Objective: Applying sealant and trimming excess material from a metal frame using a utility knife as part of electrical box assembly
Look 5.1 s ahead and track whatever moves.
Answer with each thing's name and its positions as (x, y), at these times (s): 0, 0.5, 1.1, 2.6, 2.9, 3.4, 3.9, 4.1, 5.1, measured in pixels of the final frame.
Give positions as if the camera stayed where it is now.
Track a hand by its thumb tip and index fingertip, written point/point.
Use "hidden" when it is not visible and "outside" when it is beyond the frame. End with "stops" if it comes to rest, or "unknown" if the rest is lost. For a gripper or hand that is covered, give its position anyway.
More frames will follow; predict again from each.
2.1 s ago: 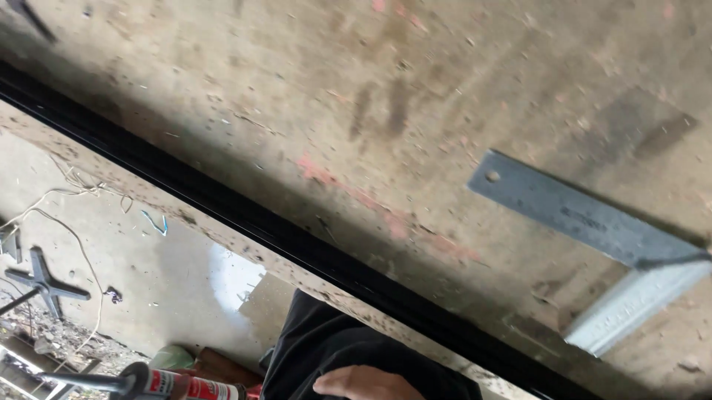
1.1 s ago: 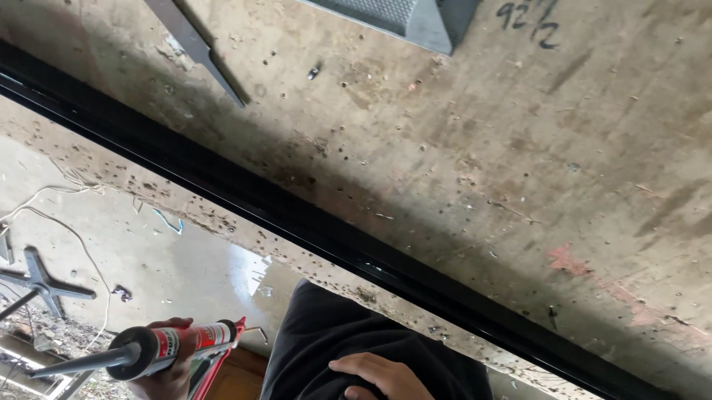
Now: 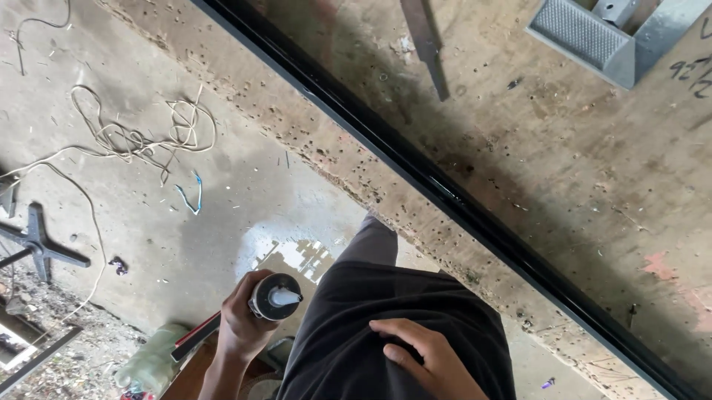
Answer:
red caulking gun with sealant tube: (265, 302) (248, 288) (317, 329) outside outside outside outside outside hidden
left hand: (284, 303)/(274, 283) (275, 282)/(259, 279) (343, 328)/(326, 316) outside/(300, 394) outside outside outside outside unknown
right hand: (386, 345)/(370, 324) (396, 361)/(380, 332) outside outside outside outside (174, 358)/(183, 299) (61, 335)/(123, 241) unknown

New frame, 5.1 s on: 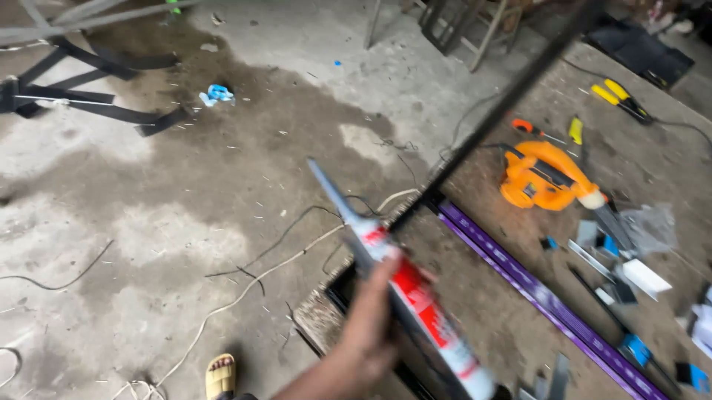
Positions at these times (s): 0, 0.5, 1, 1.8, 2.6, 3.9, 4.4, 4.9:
red caulking gun with sealant tube: (428, 311) (9, 131) (220, 24) (500, 69) (564, 74) (567, 90) (554, 104) (566, 88)
left hand: (393, 251)/(417, 271) outside outside (516, 25)/(513, 39) (595, 52)/(593, 66) (598, 64)/(587, 76) (584, 83)/(557, 85) (564, 126)/(583, 131)

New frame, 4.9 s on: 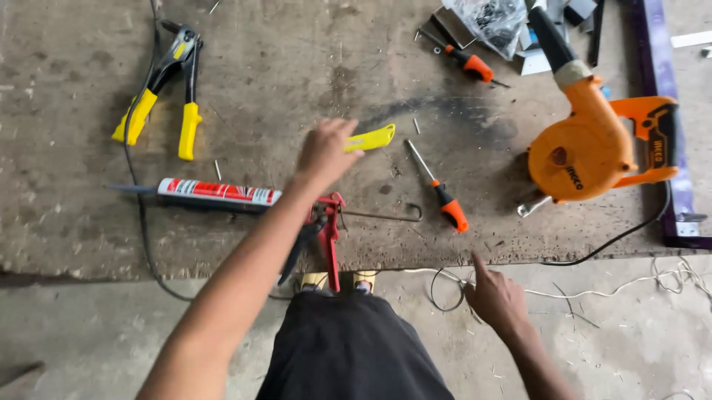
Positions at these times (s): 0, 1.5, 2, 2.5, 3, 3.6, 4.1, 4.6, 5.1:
yellow utility knife: (365, 141) outside outside outside outside outside outside outside outside
left hand: (356, 154)/(352, 122) outside outside outside outside outside outside outside outside
right hand: (473, 287)/(477, 249) outside outside outside outside outside outside outside outside

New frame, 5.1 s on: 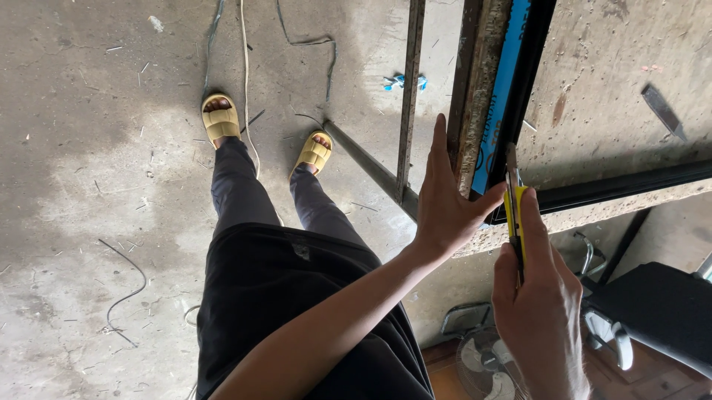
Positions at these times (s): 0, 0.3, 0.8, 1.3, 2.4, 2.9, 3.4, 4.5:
yellow utility knife: (515, 211) (519, 213) (536, 245) (538, 258) (409, 199) (400, 154) (401, 130) (370, 159)
left hand: (508, 184)/(440, 115) (487, 180)/(453, 115) (507, 135)/(505, 121) (502, 133)/(497, 126) (455, 85)/(494, 93) (464, 87)/(486, 97) (436, 77)/(479, 96) (419, 62)/(486, 93)
right hand: (510, 250)/(531, 190) (510, 250)/(533, 192) (518, 276)/(555, 229) (526, 286)/(556, 242) (416, 201)/(432, 191) (395, 151)/(419, 171) (398, 127)/(414, 156) (349, 161)/(388, 163)

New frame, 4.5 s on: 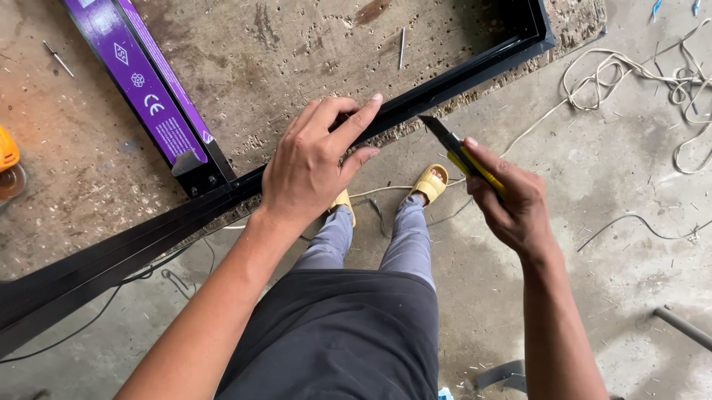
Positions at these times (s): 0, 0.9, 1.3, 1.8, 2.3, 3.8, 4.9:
yellow utility knife: (469, 161) (509, 215) (507, 214) (476, 197) (430, 182) (401, 236) (347, 169)
left hand: (374, 157)/(375, 95) (405, 111)/(418, 111) (415, 112)/(413, 118) (411, 212)/(385, 200) (379, 136)/(377, 106) (307, 250)/(287, 197) (186, 239)/(137, 214)
right hand: (477, 179)/(470, 144) (508, 234)/(531, 192) (505, 235)/(527, 195) (479, 215)/(493, 171) (430, 202)/(441, 155) (394, 259)/(416, 216) (380, 174)/(321, 166)

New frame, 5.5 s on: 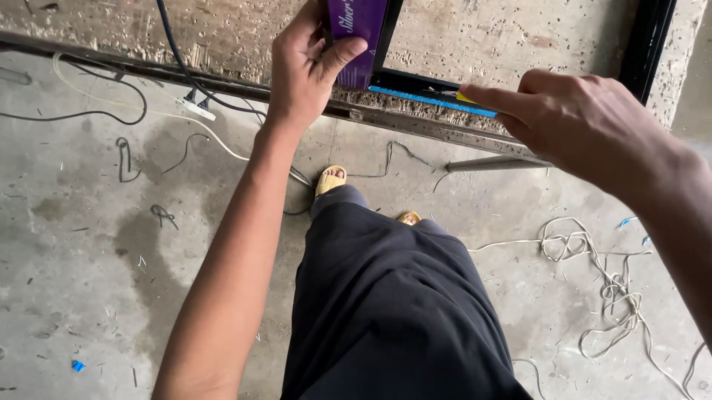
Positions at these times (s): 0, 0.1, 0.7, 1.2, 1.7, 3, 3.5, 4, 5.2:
yellow utility knife: (467, 98) (468, 97) (470, 102) (488, 107) (534, 158) (455, 179) (429, 163) (441, 169) (424, 162)
left hand: (359, 45)/(349, 4) (360, 45)/(350, 9) (358, 47)/(351, 19) (357, 47)/(351, 19) (428, 133)/(425, 114) (341, 125)/(321, 87) (373, 80)/(373, 39) (362, 87)/(361, 54) (362, 93)/(366, 55)
right hand: (509, 118)/(464, 84) (510, 120)/(464, 85) (514, 126)/(468, 90) (529, 130)/(486, 98) (533, 184)/(539, 140) (461, 193)/(471, 162) (424, 179)/(445, 153) (440, 184)/(455, 154) (421, 181)/(442, 156)

